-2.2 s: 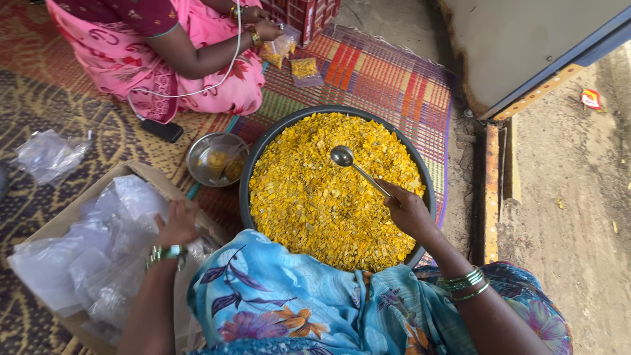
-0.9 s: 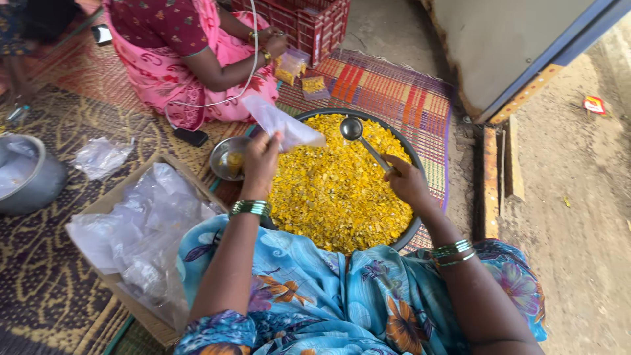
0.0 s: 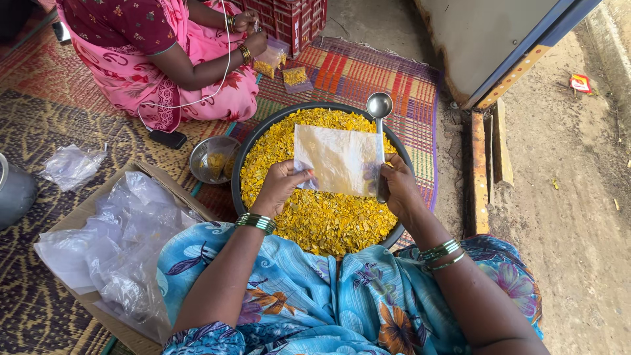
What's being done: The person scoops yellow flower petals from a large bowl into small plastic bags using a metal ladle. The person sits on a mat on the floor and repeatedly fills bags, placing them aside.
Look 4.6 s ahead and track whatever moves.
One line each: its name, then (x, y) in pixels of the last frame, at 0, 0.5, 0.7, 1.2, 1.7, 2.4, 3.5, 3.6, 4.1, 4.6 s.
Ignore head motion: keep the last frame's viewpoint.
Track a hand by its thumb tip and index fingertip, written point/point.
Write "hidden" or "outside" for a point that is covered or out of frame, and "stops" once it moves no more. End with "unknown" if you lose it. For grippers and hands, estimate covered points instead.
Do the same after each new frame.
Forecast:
metal ladle: (380, 136) (378, 137) (378, 133) (365, 135) (354, 141) (347, 146) (356, 144) (377, 145) (377, 166) (346, 182)
small clear plastic bag: (336, 161) (336, 160) (338, 165) (345, 178) (341, 179) (341, 177) (272, 152) (259, 153) (262, 172) (265, 173)
left hand: (311, 173)/(312, 169) (313, 174)/(314, 168) (313, 176)/(314, 171) (353, 216)/(329, 148) (353, 204)/(338, 157) (346, 198)/(338, 194) (263, 162)/(262, 155) (255, 164)/(255, 160) (286, 184)/(289, 181) (291, 175)/(296, 170)
right hand: (380, 166)/(378, 159) (377, 153)/(375, 161) (371, 161)/(369, 164) (358, 163)/(359, 174) (353, 167)/(358, 181) (343, 175)/(350, 185) (374, 166)/(370, 156) (398, 160)/(395, 159) (387, 181)/(388, 178) (372, 196)/(360, 185)

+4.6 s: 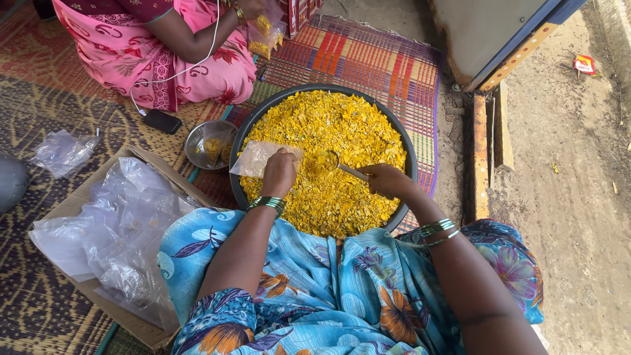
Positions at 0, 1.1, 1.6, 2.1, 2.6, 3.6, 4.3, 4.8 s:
metal ladle: (345, 169) (337, 144) (362, 148) (351, 154) (353, 167) (351, 156) (330, 155) (351, 152)
small clear plastic bag: (262, 160) (264, 156) (262, 138) (247, 116) (290, 142) (283, 153) stops
left hand: (289, 161)/(294, 157) (291, 155)/(294, 145) (263, 135)/(265, 117) (246, 127)/(245, 109) (284, 153)/(285, 140) (301, 162)/(305, 149) (309, 158)/(309, 143) (302, 157)/(302, 141)
right hand: (371, 183)/(360, 172) (363, 166)/(354, 153) (388, 165)/(379, 155) (382, 172)/(361, 154) (378, 170)/(361, 166) (376, 171)/(368, 161) (358, 175)/(341, 159) (378, 175)/(362, 154)

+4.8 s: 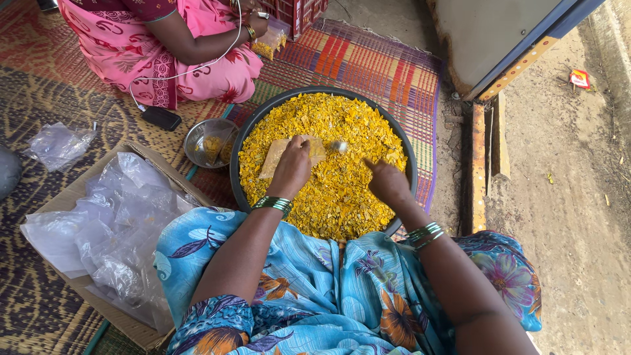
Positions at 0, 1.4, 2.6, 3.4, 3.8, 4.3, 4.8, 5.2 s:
metal ladle: (354, 155) (334, 153) (347, 177) (328, 155) (350, 125) (348, 147) (340, 155) (340, 158)
small clear plastic bag: (286, 155) (286, 156) (292, 159) (299, 150) (284, 146) (214, 132) (191, 136) (219, 144)
left hand: (305, 157)/(306, 142) (310, 156)/(311, 139) (310, 158)/(309, 140) (306, 150)/(308, 139) (279, 135)/(281, 118) (203, 120)/(199, 100) (182, 131)/(175, 117) (166, 174)/(159, 166)
right hand: (380, 178)/(364, 157) (365, 170)/(353, 158) (372, 182)/(368, 179) (367, 177)/(345, 157) (374, 154)/(370, 137) (377, 168)/(369, 154) (370, 175)/(361, 161) (370, 178)/(361, 164)

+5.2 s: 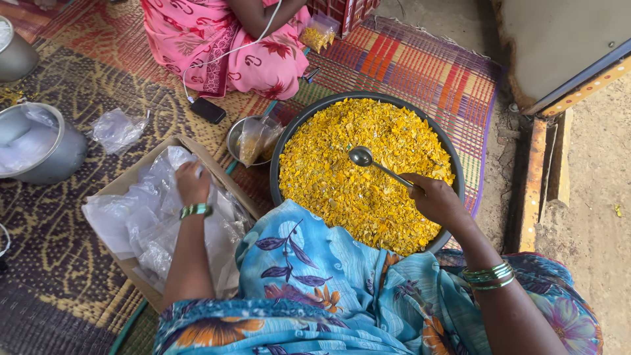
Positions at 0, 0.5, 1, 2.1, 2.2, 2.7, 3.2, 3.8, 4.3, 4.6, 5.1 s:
metal ladle: (381, 168) (379, 172) (402, 161) (447, 178) (449, 172) (392, 196) (400, 181) (402, 177) (396, 178) (391, 183) (391, 181)
small clear plastic bag: hidden hidden (177, 183) (294, 167) (296, 178) (312, 182) (319, 181) (321, 169) (328, 165) (333, 169) (333, 171)
left hand: (205, 169)/(199, 160) (212, 227)/(208, 219) (180, 178)/(179, 183) (320, 153)/(318, 155) (325, 166)/(324, 168) (342, 172)/(331, 175) (340, 177)/(340, 177) (342, 174)/(344, 173) (354, 178)/(346, 176) (360, 182)/(350, 178) (355, 178)/(350, 173)
right hand: (411, 192)/(403, 176) (413, 195)/(401, 179) (440, 179)/(424, 164) (469, 194)/(466, 189) (472, 188)/(466, 185) (416, 211)/(405, 203) (431, 205)/(416, 186) (435, 194)/(420, 182) (433, 199)/(417, 184) (426, 200)/(410, 188) (425, 200)/(410, 187)

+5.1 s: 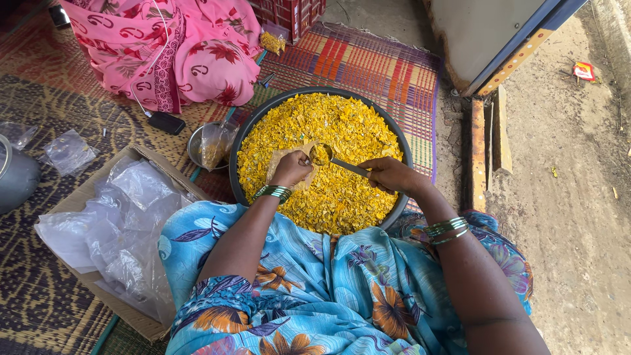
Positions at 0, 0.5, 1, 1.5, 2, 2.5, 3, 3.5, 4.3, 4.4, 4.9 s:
metal ladle: (340, 164) (344, 159) (337, 167) (333, 145) (358, 154) (332, 217) (341, 203) (349, 178) (338, 149) (335, 143) (379, 153)
small clear plastic bag: (291, 164) (294, 154) (304, 151) (302, 143) (298, 134) (300, 135) (298, 135) (302, 144) (311, 157) (311, 155) (312, 148)
left hand: (312, 168)/(307, 164) (309, 157)/(307, 156) (314, 156)/(313, 151) (293, 139)/(296, 132) (286, 132)/(286, 122) (287, 133)/(287, 124) (285, 134)/(285, 124) (294, 143)/(295, 134) (308, 150)/(309, 137) (307, 148)/(306, 134) (304, 143)/(301, 128)
right hand: (371, 177)/(358, 168) (376, 174)/(364, 164) (365, 180)/(355, 171) (362, 168)/(352, 153) (379, 172)/(377, 160) (355, 217)/(359, 225) (359, 202)/(361, 204) (369, 184)/(368, 178) (370, 169)/(363, 157) (373, 170)/(365, 154) (397, 169)/(394, 163)

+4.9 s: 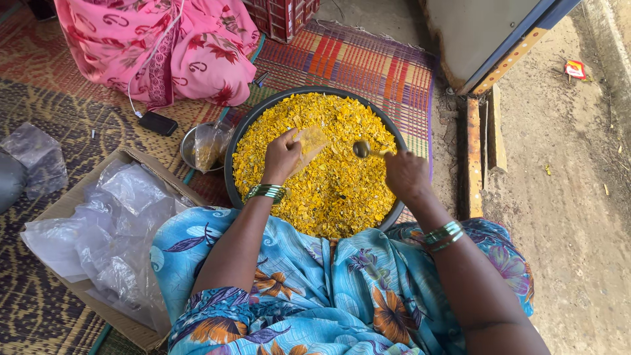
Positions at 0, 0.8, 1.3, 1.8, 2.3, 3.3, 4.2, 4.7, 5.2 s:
metal ladle: (375, 152) (358, 156) (334, 158) (349, 126) (334, 172) (330, 154) (345, 131) (340, 138) (340, 142)
small clear plastic bag: (307, 148) (311, 148) (309, 159) (303, 146) (294, 133) (304, 157) (209, 137) (194, 135) (215, 133)
left hand: (298, 143)/(295, 128) (303, 147)/(301, 131) (306, 152)/(308, 134) (291, 137)/(283, 116) (281, 130)/(274, 111) (300, 147)/(297, 127) (188, 119)/(183, 101) (178, 121)/(169, 109) (149, 183)/(130, 177)
right hand: (392, 168)/(390, 162) (388, 168)/(376, 159) (364, 173)/(358, 165) (381, 151)/(379, 145) (359, 187)/(352, 179) (363, 169)/(355, 160) (376, 156)/(374, 144) (372, 159)/(370, 149) (373, 161)/(369, 151)

